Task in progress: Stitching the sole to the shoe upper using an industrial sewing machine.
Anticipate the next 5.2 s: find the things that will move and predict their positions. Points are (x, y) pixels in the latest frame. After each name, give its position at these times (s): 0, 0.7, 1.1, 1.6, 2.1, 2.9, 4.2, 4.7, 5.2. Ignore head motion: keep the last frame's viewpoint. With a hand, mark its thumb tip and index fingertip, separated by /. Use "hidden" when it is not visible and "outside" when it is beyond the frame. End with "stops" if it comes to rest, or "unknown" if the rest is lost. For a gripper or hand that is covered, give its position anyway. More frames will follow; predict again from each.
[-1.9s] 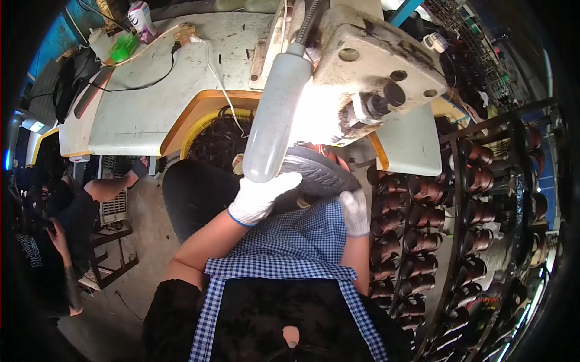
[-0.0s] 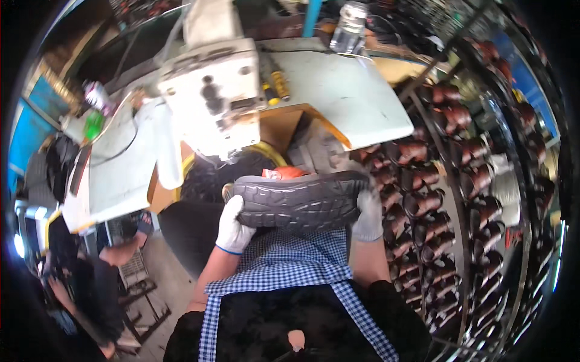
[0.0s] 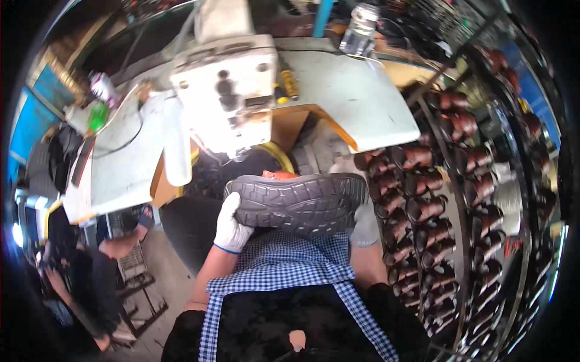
brown leather sandal with black sole: (295, 201) (310, 174) (275, 183) (224, 191) (232, 196) (269, 187) (241, 187) (246, 185) (281, 173)
left hand: (234, 190)/(248, 182) (269, 212)/(278, 166) (225, 201)/(237, 163) (171, 215)/(173, 183) (187, 210)/(199, 185) (236, 184)/(232, 163) (166, 188)/(180, 174) (234, 198)/(225, 162) (253, 186)/(244, 161)
right hand: (350, 196)/(345, 169) (358, 187)/(354, 153) (324, 201)/(329, 157) (239, 216)/(229, 187) (266, 211)/(249, 190) (272, 192)/(277, 161) (250, 208)/(246, 180) (253, 201)/(244, 170) (332, 171)/(322, 152)

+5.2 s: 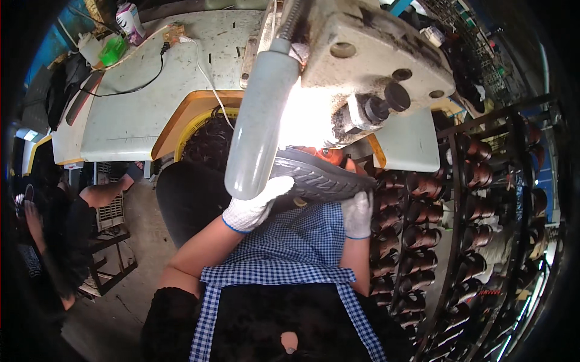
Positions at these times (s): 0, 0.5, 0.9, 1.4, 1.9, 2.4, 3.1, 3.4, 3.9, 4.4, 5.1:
brown leather sandal with black sole: (315, 174) (378, 211) (520, 322) (503, 327) hidden hidden hidden hidden hidden hidden hidden
brown leather sandal with black sole: hidden hidden hidden (497, 344) (450, 228) (304, 199) (311, 189) (272, 180) (258, 186) (274, 192) (288, 173)
left hand: (283, 181)/(276, 148) (272, 195)/(284, 174) (291, 180)/(293, 175) (305, 189)/(306, 181) (292, 194)/(326, 172) (250, 201)/(275, 172) (260, 199)/(281, 153) (195, 192)/(214, 153) (180, 175)/(208, 149) (245, 173)/(248, 157) (273, 173)/(260, 139)
right hand: (365, 187)/(357, 161) (428, 230)/(426, 210) (507, 317)/(513, 323) (486, 338)/(493, 338) (462, 284)/(465, 265) (360, 226)/(341, 198) (360, 216)/(361, 182) (305, 209)/(315, 168) (276, 204)/(266, 168) (282, 196)/(302, 163) (301, 175)/(301, 144)

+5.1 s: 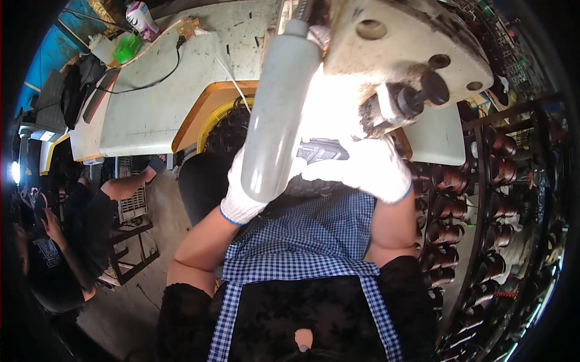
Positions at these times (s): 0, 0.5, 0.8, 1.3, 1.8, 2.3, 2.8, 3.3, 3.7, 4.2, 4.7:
brown leather sandal with black sole: (313, 165) (331, 172) (310, 170) (277, 166) (309, 173) (283, 173) (256, 172) (316, 166) (339, 167) (361, 196) hidden
left hand: (297, 166)/(283, 131) (247, 155)/(242, 137) (214, 138)/(222, 119) (189, 147)/(200, 129) (263, 185)/(255, 140) (226, 173)/(223, 142) (198, 172)/(200, 147) (308, 184)/(297, 128) (310, 177)/(297, 140) (275, 165)/(292, 156) (298, 180)/(301, 175)
right hand: (326, 167)/(326, 135) (414, 153)/(393, 119) (344, 180)/(340, 147) (279, 192)/(280, 147) (316, 188)/(318, 150) (315, 185)/(322, 165) (271, 186)/(277, 151) (309, 186)/(312, 146) (372, 180)/(372, 152) (418, 214)/(421, 192) unknown

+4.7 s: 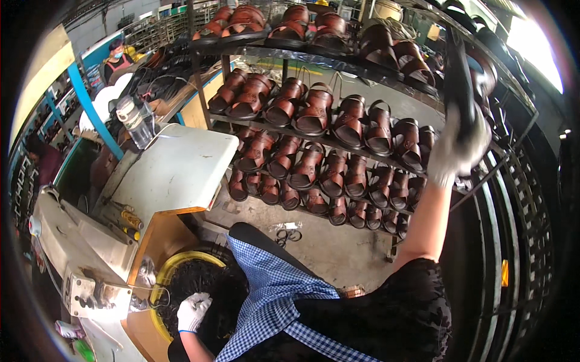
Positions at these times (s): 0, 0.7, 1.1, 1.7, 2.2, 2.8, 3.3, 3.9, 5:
brown leather sandal with black sole: hidden (480, 94) (231, 258) (194, 291) (184, 290) (175, 328) (180, 332) (182, 312) (177, 301)
left hand: (208, 303)/(207, 299) (226, 300)/(224, 293) (182, 299)/(183, 276) (204, 328)/(179, 295) (194, 332)/(168, 295) outside/(156, 350) outside/(164, 357) (172, 325)/(163, 317) (162, 336)/(157, 325)
right hand: (451, 109)/(469, 105) (491, 93)/(493, 100) (276, 229)/(270, 202) (236, 257)/(214, 239) (225, 255)/(205, 223) (199, 331)/(179, 327) (199, 328)/(173, 322) (199, 305)/(188, 282) (193, 253)/(182, 242)

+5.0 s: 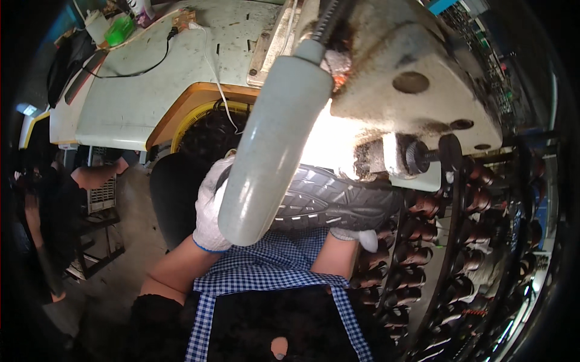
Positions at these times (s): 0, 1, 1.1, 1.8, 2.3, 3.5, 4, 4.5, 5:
brown leather sandal with black sole: (313, 199) (292, 180) (290, 179) (330, 210) hidden hidden hidden hidden hidden
brown leather sandal with black sole: hidden hidden hidden hidden hidden (466, 322) (308, 221) (337, 195) (286, 192)
left hand: (237, 174)/(247, 159) (285, 195)/(284, 146) (290, 195)/(289, 148) (247, 179)/(275, 169) (298, 182)/(302, 179) (350, 227)/(362, 229) (225, 233)/(273, 186) (285, 219)/(311, 168) (218, 187)/(236, 151)
right hand: (360, 193)/(360, 169) (288, 198)/(286, 160) (290, 197)/(289, 158) (391, 220)/(388, 196) outside (425, 353)/(442, 350) (341, 248)/(325, 226) (372, 227)/(372, 194) (320, 222)/(335, 186)

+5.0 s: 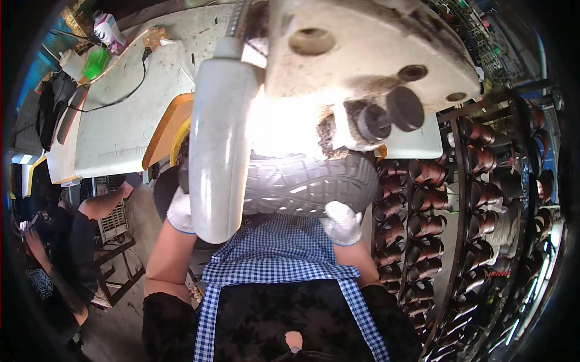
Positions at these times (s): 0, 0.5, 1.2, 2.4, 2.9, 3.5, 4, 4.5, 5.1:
brown leather sandal with black sole: (281, 184) (258, 186) (269, 197) (305, 176) (273, 178) (257, 182) (309, 172) (349, 205) hidden
left hand: (212, 191)/(226, 153) (157, 197)/(183, 162) (235, 178)/(237, 160) (220, 170)/(211, 150) (176, 145)/(176, 126) (216, 188)/(216, 144) (282, 182)/(270, 146) (256, 167)/(276, 157) (324, 186)/(323, 180)
right hand: (322, 208)/(331, 169) (278, 211)/(268, 163) (279, 197)/(298, 159) (343, 157)/(355, 135) (277, 202)/(274, 171) (268, 198)/(265, 158) (350, 176)/(350, 153) (413, 225)/(408, 200) unknown

